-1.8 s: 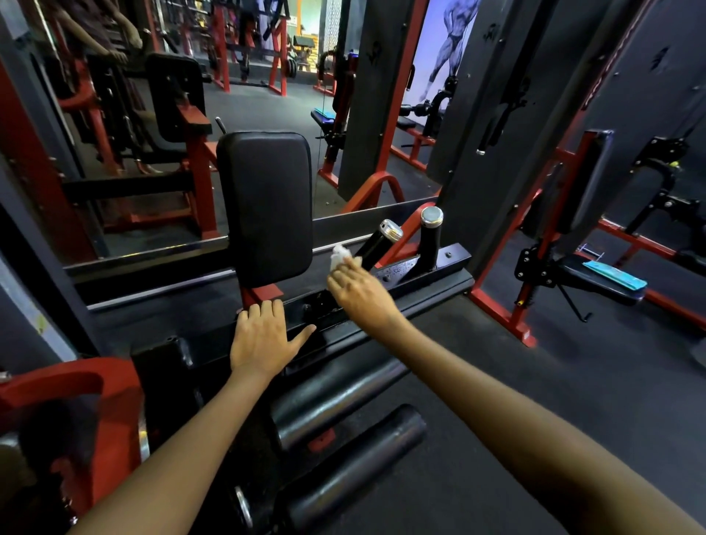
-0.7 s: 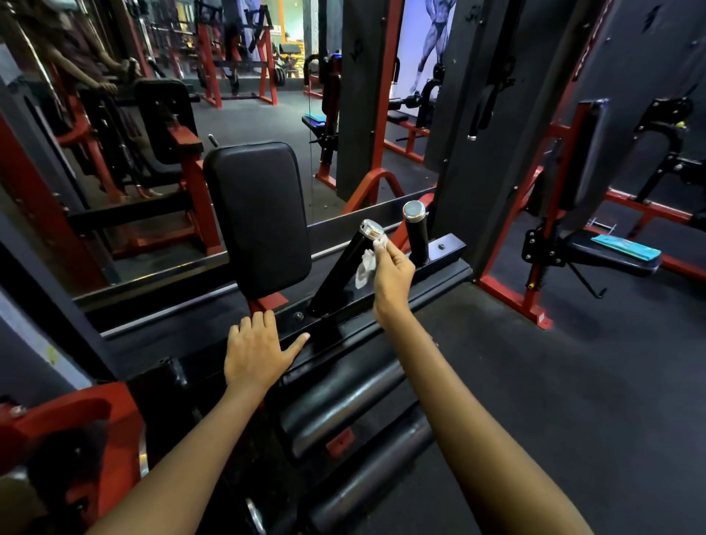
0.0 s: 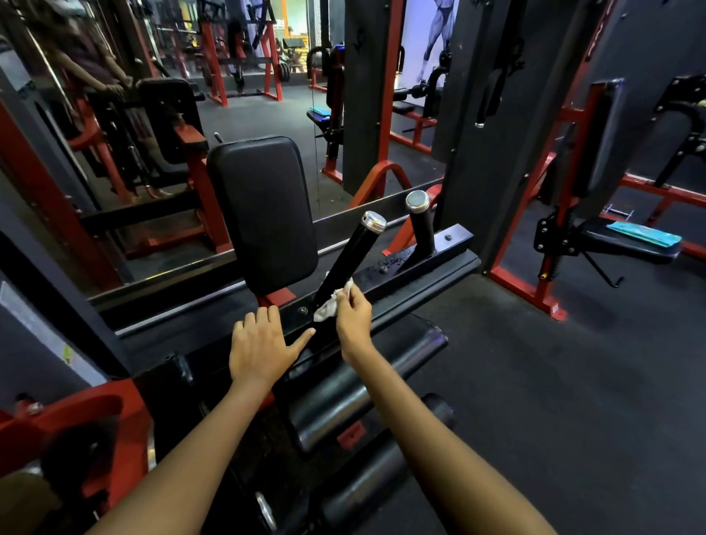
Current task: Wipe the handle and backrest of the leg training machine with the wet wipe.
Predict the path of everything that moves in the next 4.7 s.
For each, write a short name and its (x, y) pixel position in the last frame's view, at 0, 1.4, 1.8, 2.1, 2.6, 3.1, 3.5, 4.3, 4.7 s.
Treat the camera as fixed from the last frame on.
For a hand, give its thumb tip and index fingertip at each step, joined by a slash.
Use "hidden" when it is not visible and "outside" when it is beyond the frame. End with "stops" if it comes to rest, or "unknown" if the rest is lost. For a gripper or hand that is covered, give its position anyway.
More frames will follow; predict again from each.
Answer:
white wet wipe: (330, 306) (369, 227) (354, 227) (314, 288) (318, 280) (354, 293) (345, 305) (375, 208) (368, 207)
right hand: (338, 293)/(328, 296) (373, 242)/(373, 235) (362, 242)/(358, 236) (332, 299)/(320, 291) (329, 299)/(322, 289) (364, 297)/(365, 298) (354, 300)/(352, 310) (389, 219)/(374, 213) (378, 217)/(367, 217)

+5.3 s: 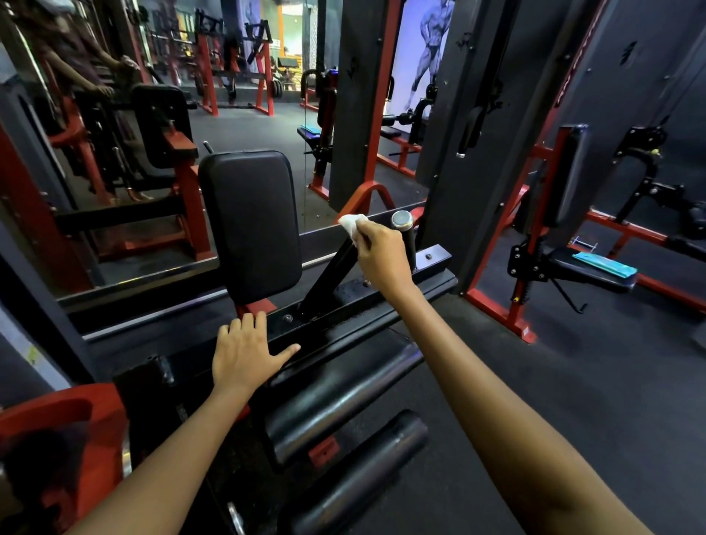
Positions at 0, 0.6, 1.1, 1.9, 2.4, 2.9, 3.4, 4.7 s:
white wet wipe: (351, 225) (352, 224) (402, 217) (406, 219) (402, 217) (395, 218) (411, 230) (410, 233)
left hand: (299, 344)/(254, 333) (300, 346)/(255, 335) (301, 329)/(259, 319) (374, 266)/(366, 241) (376, 266)/(369, 246) (378, 266)/(371, 247) (381, 254)/(371, 242) (371, 251)/(369, 246)
right hand: (360, 231)/(356, 242) (356, 226)/(354, 236) (406, 226)/(405, 218) (418, 225)/(412, 223) (405, 223)/(402, 212) (402, 229)/(397, 209) (413, 233)/(407, 219) (416, 239)/(414, 239)

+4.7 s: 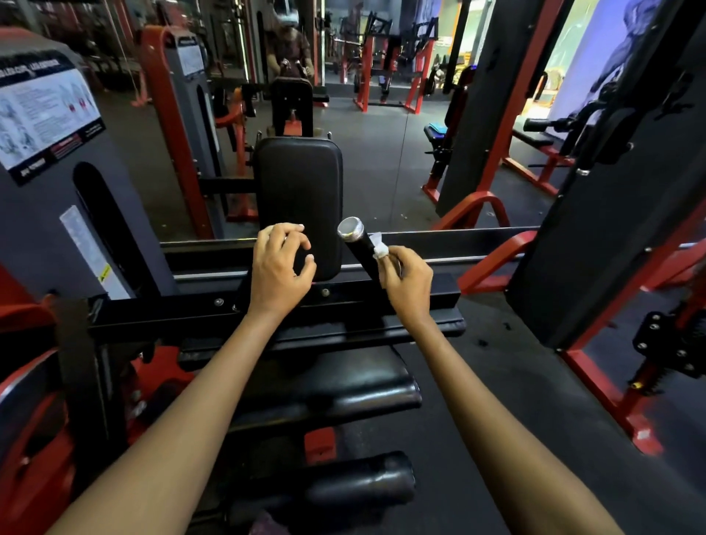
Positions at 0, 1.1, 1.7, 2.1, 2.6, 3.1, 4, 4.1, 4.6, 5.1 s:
white wet wipe: (379, 247) (391, 239) (375, 250) (382, 257) (374, 246) (376, 263) (369, 239) (375, 253) (368, 252) (391, 293)
right hand: (385, 256)/(384, 256) (387, 235)/(395, 234) (380, 262)/(380, 253) (389, 267)/(388, 256) (381, 260)/(378, 254) (370, 277)/(377, 262) (368, 251)/(366, 252) (380, 269)/(377, 269) (367, 264)/(363, 259) (394, 296)/(393, 297)

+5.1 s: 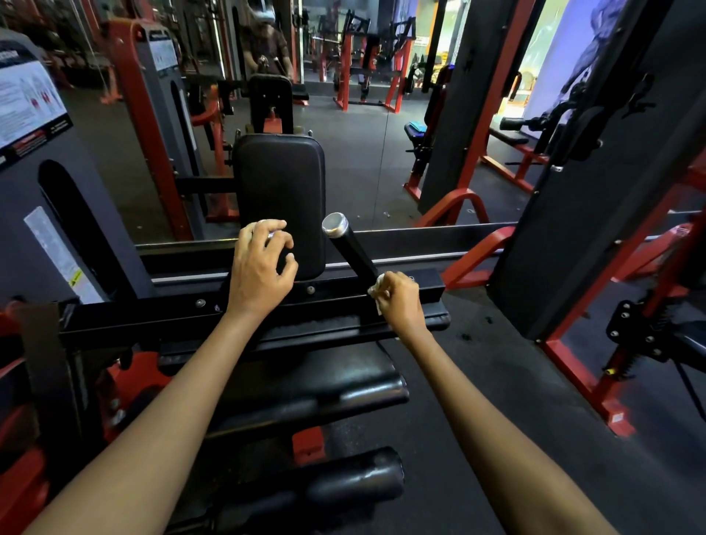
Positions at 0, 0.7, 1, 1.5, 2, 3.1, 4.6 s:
white wet wipe: (377, 289) (376, 258) (357, 234) (340, 214) (342, 217) (369, 270) (380, 277)
left hand: (286, 255)/(286, 246) (292, 252)/(282, 225) (285, 248)/(275, 224) (281, 244)/(271, 224) (283, 225)/(256, 221) (277, 237)/(263, 223) (287, 243)/(256, 224)
right hand: (379, 292)/(379, 292) (383, 263)/(377, 254) (366, 246)/(358, 240) (353, 219)/(341, 211) (356, 222)/(341, 220) (379, 277)/(370, 274) (390, 282)/(386, 286)

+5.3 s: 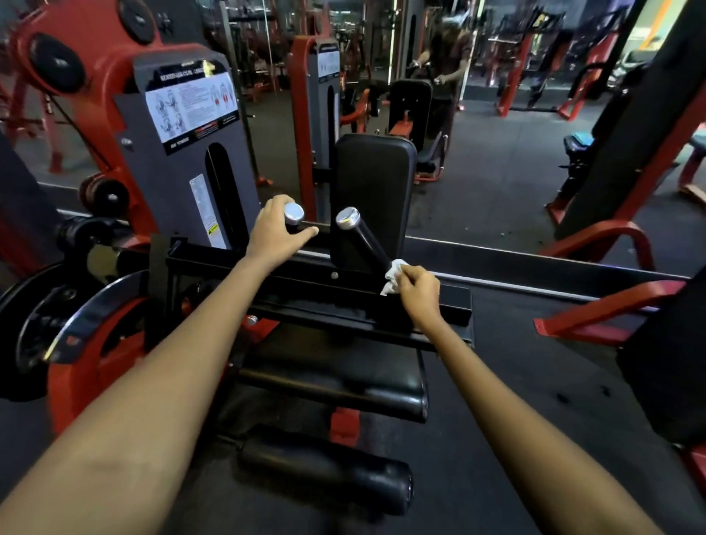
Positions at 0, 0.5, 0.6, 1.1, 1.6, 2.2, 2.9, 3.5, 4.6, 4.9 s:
white wet wipe: (394, 276) (377, 251) (379, 248) (358, 215) (291, 205) (280, 271) (377, 270) (385, 291) (379, 265) (369, 236)
left hand: (314, 228)/(295, 211) (296, 201)/(299, 209) (296, 200)/(300, 209) (280, 227)/(294, 215) (257, 270)/(271, 261) (254, 280)/(276, 260) (258, 282)/(273, 263) (259, 278)/(268, 265) (261, 281)/(269, 265) (264, 283)/(266, 265)
right hand: (399, 278)/(392, 285) (379, 257)/(378, 246) (380, 253)/(379, 240) (360, 216)/(359, 201) (295, 211)/(294, 198) (281, 275)/(284, 275) (367, 306)/(378, 305) (382, 302)/(392, 292) (381, 270)/(388, 261) (372, 250)/(378, 233)

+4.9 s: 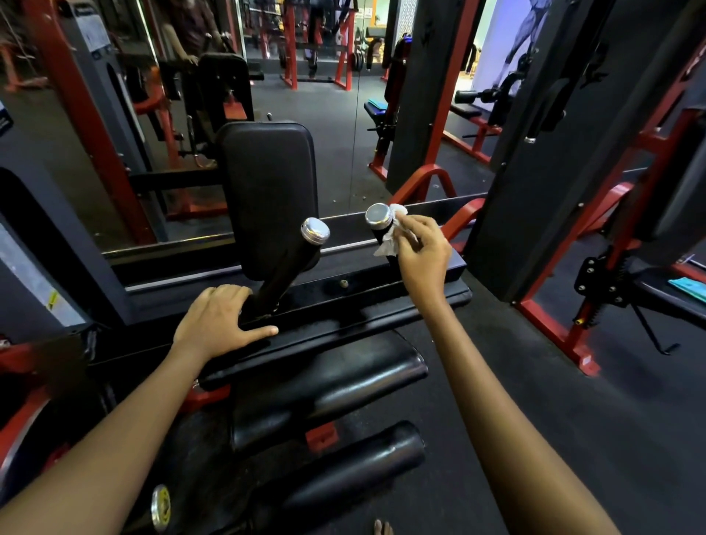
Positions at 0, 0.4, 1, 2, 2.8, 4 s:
white wet wipe: (393, 229) (388, 226) (391, 206) (385, 204) (564, 336) (518, 240)
left hand: (277, 328)/(248, 308) (283, 325)/(243, 306) (283, 327)/(237, 302) (269, 338)/(231, 290) (506, 396)/(462, 368) (483, 268)/(460, 257)
right hand: (404, 242)/(403, 224) (400, 231)/(398, 214) (402, 212)/(391, 194) (386, 222)/(386, 220) (574, 330)/(589, 348) (516, 237)/(527, 238)

